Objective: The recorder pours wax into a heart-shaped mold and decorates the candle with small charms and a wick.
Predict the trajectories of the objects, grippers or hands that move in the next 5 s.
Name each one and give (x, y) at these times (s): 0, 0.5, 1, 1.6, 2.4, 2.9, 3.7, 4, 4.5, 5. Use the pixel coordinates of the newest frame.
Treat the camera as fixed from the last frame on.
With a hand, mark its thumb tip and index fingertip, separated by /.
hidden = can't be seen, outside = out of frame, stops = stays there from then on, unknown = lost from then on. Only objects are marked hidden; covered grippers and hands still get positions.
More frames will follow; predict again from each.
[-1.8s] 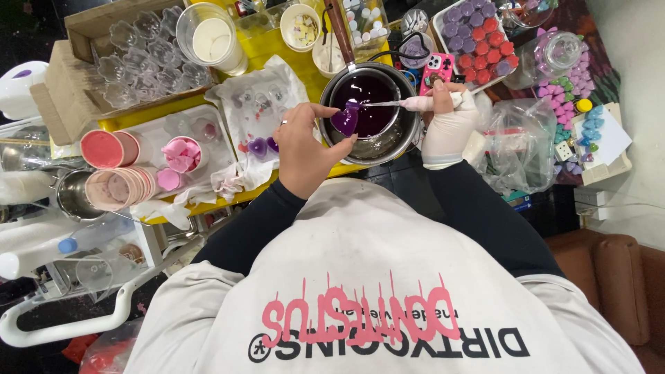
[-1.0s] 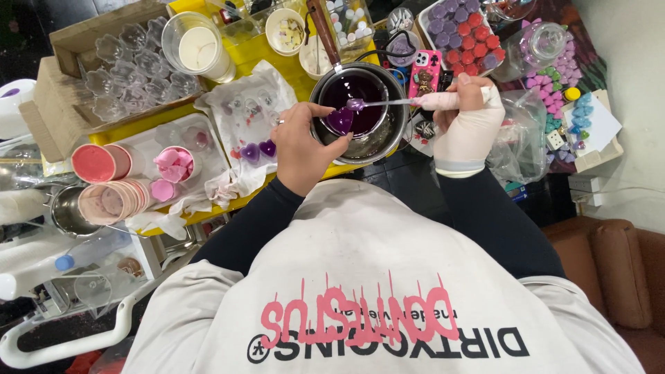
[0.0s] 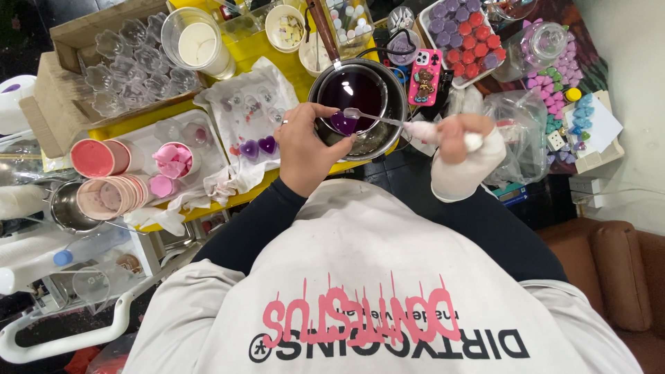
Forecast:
metal spoon with wrapped handle: (416, 128) (413, 97) (373, 92) (338, 96) (277, 85) stops
heart mold with dark purple wax: (344, 123) (339, 121) (303, 123) (246, 138) (202, 129) (184, 134) (173, 137) (180, 134) (206, 117) (216, 116)
left hand: (351, 138)/(333, 118) (347, 137)/(329, 120) (321, 134)/(298, 123) (280, 146)/(256, 136) (249, 143)/(223, 125) (238, 147)/(214, 128) (238, 146)/(214, 129) (237, 145)/(208, 121) (218, 179)/(184, 156) (218, 185)/(186, 164)
right hand: (450, 121)/(448, 125) (440, 89)/(445, 87) (389, 100)/(394, 88) (377, 99)/(379, 75) (303, 143)/(306, 131) (218, 151)/(220, 112) (216, 143)/(212, 114) (221, 140)/(218, 112) (237, 125)/(237, 97) (241, 123)/(241, 101)

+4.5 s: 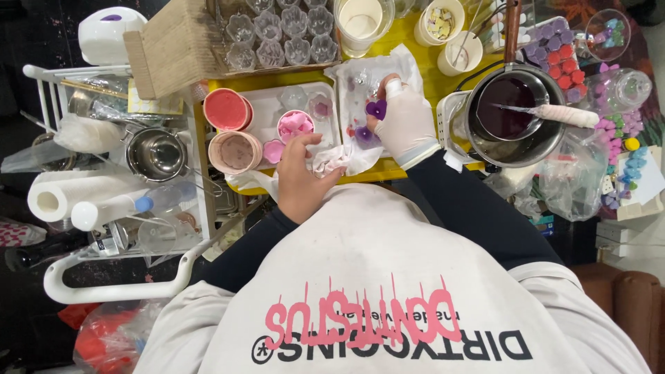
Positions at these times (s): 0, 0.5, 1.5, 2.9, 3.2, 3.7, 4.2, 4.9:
heart mold with dark purple wax: (376, 109) (359, 107) (360, 111) (350, 114) stops
paper cup of yellow charms: (441, 22) (441, 22) (441, 22) (444, 9) (445, 2) (351, 124) (368, 154) (394, 167)
left hand: (340, 168)/(319, 138) (333, 173)/(311, 145) (333, 170)/(312, 146) (324, 164)/(315, 152) (327, 156)/(319, 142) (316, 105)/(351, 95) (338, 110)/(382, 125) (367, 123)/(408, 136)
right hand: (370, 119)/(384, 93) (361, 116)/(371, 95) (362, 117)/(372, 98) (427, 26)/(430, 22) (425, 24)/(435, 16) (357, 163)/(357, 152) (383, 173)/(373, 153) (387, 168)/(389, 152)

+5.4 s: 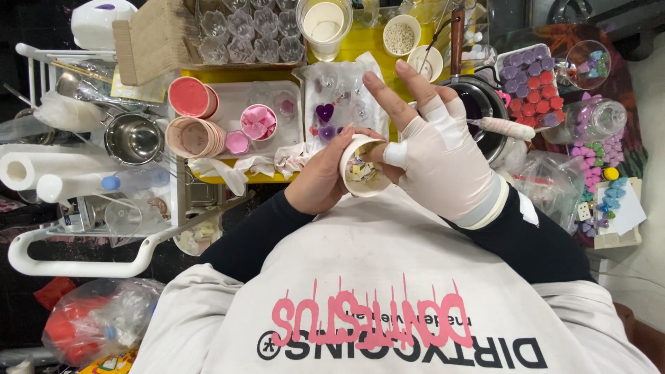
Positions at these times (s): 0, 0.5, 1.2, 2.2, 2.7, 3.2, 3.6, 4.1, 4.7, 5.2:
paper cup of yellow charms: (366, 166) (369, 166) (365, 165) (366, 163) (374, 135) (378, 137) (370, 154) (369, 161) (373, 164) (374, 166)
left hand: (346, 125)/(382, 136) (350, 125)/(388, 138) (346, 125)/(385, 139) (344, 126)/(384, 141) (336, 115)/(382, 122) (336, 110)/(391, 117) (334, 118)/(388, 123) (335, 122)/(386, 125) (344, 125)/(393, 130) (345, 128)/(392, 132)
right hand: (377, 163)/(383, 156) (373, 169)/(375, 156) (367, 162)/(372, 152) (372, 162)/(377, 154) (375, 163)/(381, 152) (358, 177)/(354, 140) (394, 152)/(396, 138) (387, 167)/(376, 143) (382, 164)/(381, 139) (379, 166)/(388, 151)

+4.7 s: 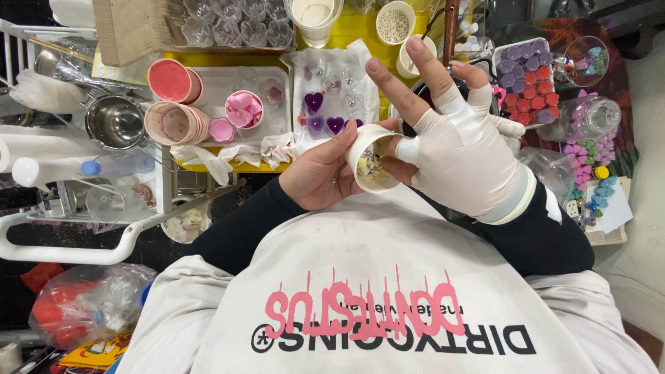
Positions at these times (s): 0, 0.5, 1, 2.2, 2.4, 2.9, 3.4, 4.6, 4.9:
right hand: (386, 159)/(386, 133) (382, 161)/(392, 146) (387, 161)/(395, 146) (387, 164)/(396, 150) (383, 160)/(392, 150) (381, 160)/(388, 147) (389, 148)/(406, 146) (386, 157)/(395, 150) (380, 153)/(389, 152)

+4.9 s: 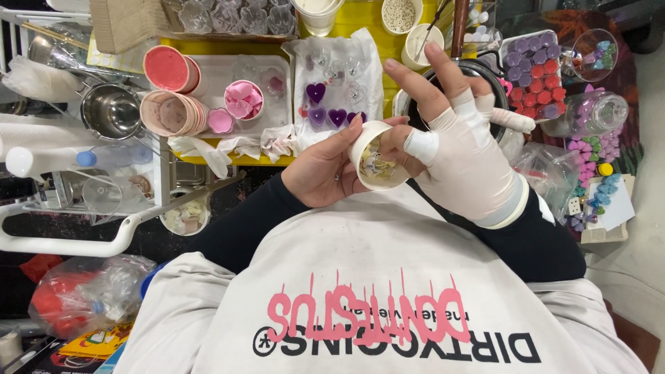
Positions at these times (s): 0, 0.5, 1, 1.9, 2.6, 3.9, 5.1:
paper cup of yellow charms: (380, 156) (381, 156) (379, 129) (375, 132) (350, 101) outside (410, 7)
small silver charm: (338, 178) (336, 177) (339, 167) (337, 172) (307, 174) (279, 166) (286, 163)
light purple heart candle: (317, 115) (317, 115) (317, 115) (317, 115) (317, 115) (317, 115) (359, 116)
left hand: (352, 114)/(401, 122) (351, 113)/(400, 122) (341, 97)/(393, 112) (333, 98)/(392, 113) (295, 105)/(351, 112) (272, 104)/(321, 111) (283, 96)/(334, 108)
right hand: (384, 148)/(394, 148) (383, 160)/(394, 158) (383, 148)/(391, 147) (389, 163)/(400, 152) (383, 140)/(373, 61) (383, 34)/outside (347, 136)/(367, 107)

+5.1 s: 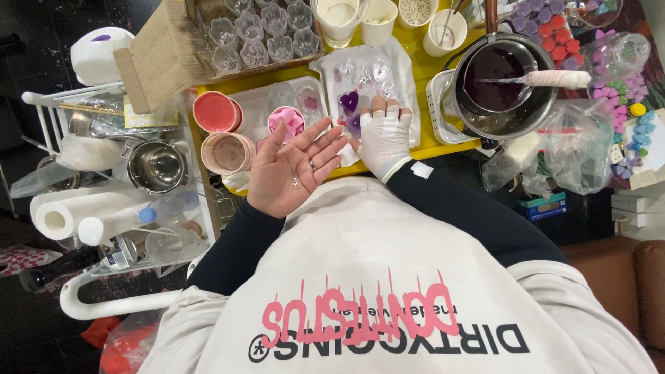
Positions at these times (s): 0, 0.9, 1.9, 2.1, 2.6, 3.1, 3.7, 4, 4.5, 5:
small silver charm: (295, 182) (291, 180) (347, 175) (350, 172) (344, 162) (349, 160) (354, 160) (354, 167) (345, 164) (346, 164)
light purple heart candle: (354, 124) (349, 123) (398, 144) (401, 122) (376, 104) (381, 101) (393, 104) (396, 117) (381, 106) (382, 107)
left hand: (280, 122)/(330, 121) (276, 127)/(317, 121) (339, 100)/(408, 124) (337, 97)/(409, 115) (320, 93)/(380, 88) (323, 93)/(380, 87) (328, 91)/(389, 86) (332, 96)/(395, 96) (314, 91)/(390, 94) (315, 90)/(391, 93)
right hand: (354, 142)/(367, 110) (352, 141)/(365, 113) (400, 164)/(391, 131) (397, 151)/(391, 138) (406, 184)/(425, 70) (396, 198)/(410, 91) (428, 154)/(429, 124) (428, 142)/(435, 117) (399, 166)/(411, 112) (395, 172)/(398, 123)

